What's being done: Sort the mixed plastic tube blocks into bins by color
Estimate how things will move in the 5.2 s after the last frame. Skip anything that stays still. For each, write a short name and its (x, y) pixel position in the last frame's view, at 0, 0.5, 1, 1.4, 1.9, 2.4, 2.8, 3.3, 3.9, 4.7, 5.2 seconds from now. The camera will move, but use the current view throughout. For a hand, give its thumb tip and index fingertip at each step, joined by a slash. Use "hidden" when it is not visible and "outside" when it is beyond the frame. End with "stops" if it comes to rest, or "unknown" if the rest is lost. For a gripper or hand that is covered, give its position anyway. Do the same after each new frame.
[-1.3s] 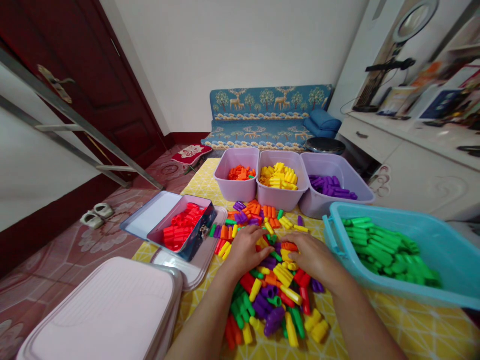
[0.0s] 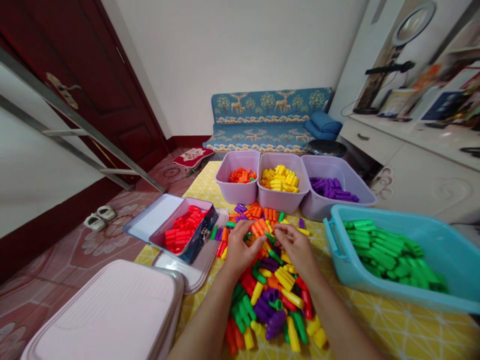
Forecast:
pile of mixed tube blocks: (271, 283) (271, 283) (271, 283) (271, 283) (271, 283) (271, 283) (271, 283) (271, 283) (271, 283) (271, 283) (273, 271)
orange tube block: (259, 229) (230, 178) (245, 176) (246, 174) hidden hidden hidden hidden hidden hidden hidden
yellow tube block: hidden hidden hidden (256, 242) (256, 242) (262, 249) (260, 232) (269, 231) hidden hidden hidden
left hand: (265, 236)/(260, 223) (234, 185)/(228, 172) (243, 182)/(246, 171) (242, 178)/(247, 166) (257, 192)/(253, 179) (261, 258)/(265, 236) (261, 237)/(260, 224) (267, 241)/(267, 222) (269, 243)/(270, 235) (253, 261)/(253, 241) (265, 318)/(255, 274)
right hand: (276, 229)/(273, 228) (273, 232)/(270, 233) (272, 233)/(270, 232) (271, 234)/(269, 233) (271, 234)/(269, 234) (268, 240)/(265, 234) (267, 239)/(266, 227) (272, 233)/(271, 228) (290, 197)/(302, 179) (308, 349)/(319, 287) (290, 323)/(304, 272)

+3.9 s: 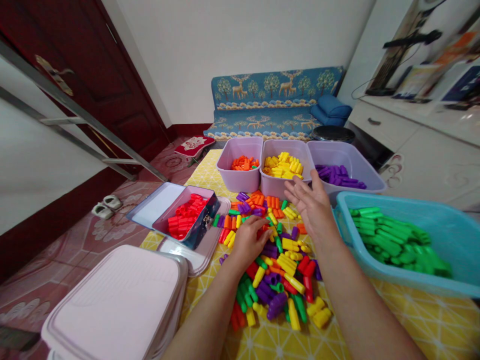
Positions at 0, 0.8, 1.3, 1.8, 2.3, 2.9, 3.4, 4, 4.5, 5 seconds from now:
pile of mixed tube blocks: (271, 264) (271, 264) (274, 257) (273, 245) (269, 247) (274, 246) (273, 249) (273, 254) stops
purple tube block: hidden hidden hidden hidden (243, 201) (243, 201) (249, 211) (258, 225) stops
left hand: (271, 230)/(273, 223) (255, 247)/(255, 228) (266, 299)/(258, 259) (272, 249)/(268, 226) (241, 225)/(231, 215) (269, 229)/(269, 214) (258, 201)/(254, 195) (258, 232)/(267, 215) (261, 226)/(261, 213) (261, 225)/(265, 220)
right hand: (294, 184)/(307, 165) (308, 327)/(321, 272) (290, 304)/(306, 258) (279, 252)/(289, 224) (278, 255)/(289, 226) (278, 255)/(291, 225) (277, 256)/(291, 225) (277, 258)/(288, 226) (288, 258)/(287, 228) (276, 236)/(278, 217)

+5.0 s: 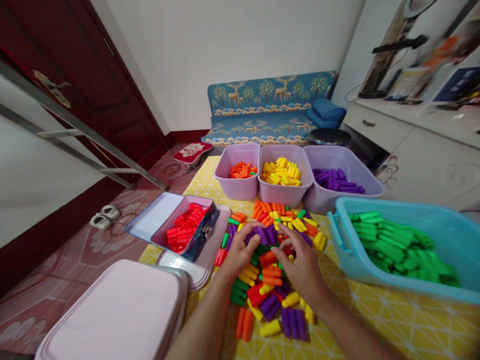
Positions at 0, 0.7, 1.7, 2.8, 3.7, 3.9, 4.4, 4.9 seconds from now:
purple tube block: (259, 235) (261, 240) (264, 236) (268, 236) (260, 233) (260, 227) (253, 226) (252, 228)
orange tube block: (268, 259) (268, 259) (268, 259) (268, 259) (271, 258) (269, 240) (270, 236) (264, 229)
left hand: (261, 235)/(265, 229) (265, 236)/(267, 234) (270, 244)/(268, 227) (268, 238)/(270, 241) (258, 231)/(263, 231) (261, 233)/(265, 232) (267, 239)/(269, 238) (260, 232)/(263, 231)
right hand: (277, 245)/(279, 226) (281, 240)/(284, 233) (289, 231)/(288, 220) (277, 237)/(276, 236) (275, 260)/(265, 254) (272, 242)/(270, 236) (277, 235)/(275, 227) (283, 231)/(282, 225)

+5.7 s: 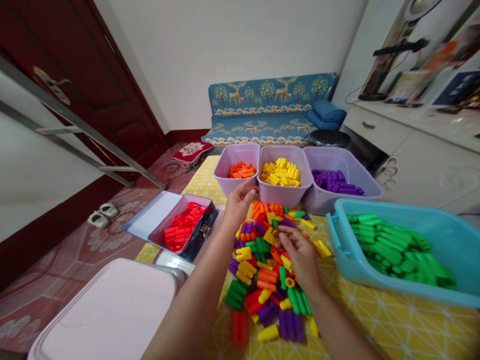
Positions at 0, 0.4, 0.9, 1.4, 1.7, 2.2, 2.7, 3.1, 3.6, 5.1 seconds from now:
purple tube block: (248, 232) (260, 232) (261, 229) (260, 224) (266, 229) (260, 226) (257, 224) (259, 225) (269, 233) hidden
purple tube block: hidden hidden hidden (264, 234) (269, 237) (275, 232) (275, 248) (285, 231) hidden hidden
left hand: (256, 191)/(256, 180) (253, 240)/(266, 223) (259, 234)/(267, 219) (262, 229)/(258, 215) (269, 236)/(265, 222) (262, 234)/(260, 220) (258, 230)/(257, 219) (259, 228)/(259, 219) (264, 227)/(266, 238) (258, 227)/(261, 222)
right hand: (281, 233)/(278, 229) (281, 233)/(278, 229) (281, 234)/(277, 229) (270, 242)/(270, 225) (271, 241)/(272, 230) (280, 237)/(281, 233) (278, 246)/(277, 243) (291, 224)/(288, 215) (274, 236)/(272, 231) (288, 222)/(294, 210)

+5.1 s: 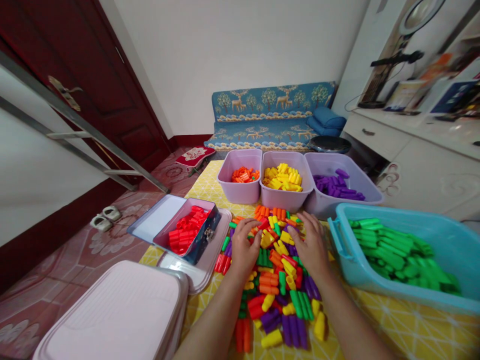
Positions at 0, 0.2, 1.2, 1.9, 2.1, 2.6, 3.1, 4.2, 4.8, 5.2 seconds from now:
pile of mixed tube blocks: (273, 278) (273, 277) (272, 281) (275, 281) (275, 280) (276, 267) (275, 270) (275, 276) stops
orange tube block: hidden hidden hidden hidden hidden hidden hidden hidden (294, 246) (276, 237)
left hand: (260, 231)/(264, 225) (271, 224)/(266, 208) (278, 242)/(279, 209) (267, 355)/(265, 281) (266, 358)/(264, 286) (278, 284)/(278, 251) (266, 234)/(262, 221) (273, 246)/(270, 229) (269, 243)/(271, 234) (276, 250)/(271, 230)
right hand: (291, 226)/(296, 214) (288, 223)/(295, 212) (271, 223)/(272, 215) (298, 326)/(303, 270) (306, 337)/(305, 281) (290, 287)/(292, 251) (283, 228)/(289, 215) (278, 241)/(273, 231) (286, 247)/(278, 238) (277, 236)/(273, 222)

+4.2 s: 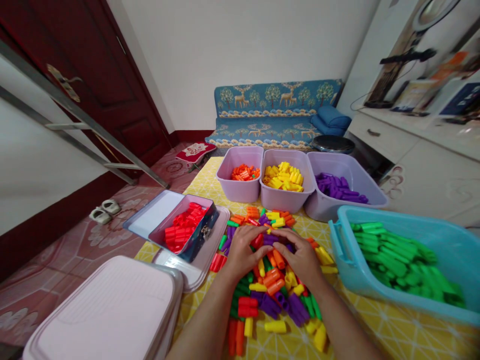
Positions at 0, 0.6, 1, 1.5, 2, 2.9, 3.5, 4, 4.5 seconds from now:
orange tube block: hidden (293, 247) (275, 238) (268, 238) (262, 244) hidden hidden hidden hidden
yellow tube block: hidden hidden hidden hidden hidden hidden (277, 232) (274, 235) (283, 249)
left hand: (271, 247)/(269, 230) (267, 244)/(269, 234) (274, 251)/(269, 231) (271, 247)/(271, 234) (255, 233)/(260, 225) (251, 214)/(251, 200) (267, 239)/(280, 222) (273, 245)/(274, 225) (270, 237)/(274, 236)
right hand: (277, 242)/(271, 232) (284, 249)/(277, 238) (276, 237)/(272, 222) (272, 240)/(271, 232) (279, 251)/(272, 248) (286, 226)/(281, 211) (281, 238)/(273, 219) (273, 241)/(270, 231) (282, 247)/(280, 241)

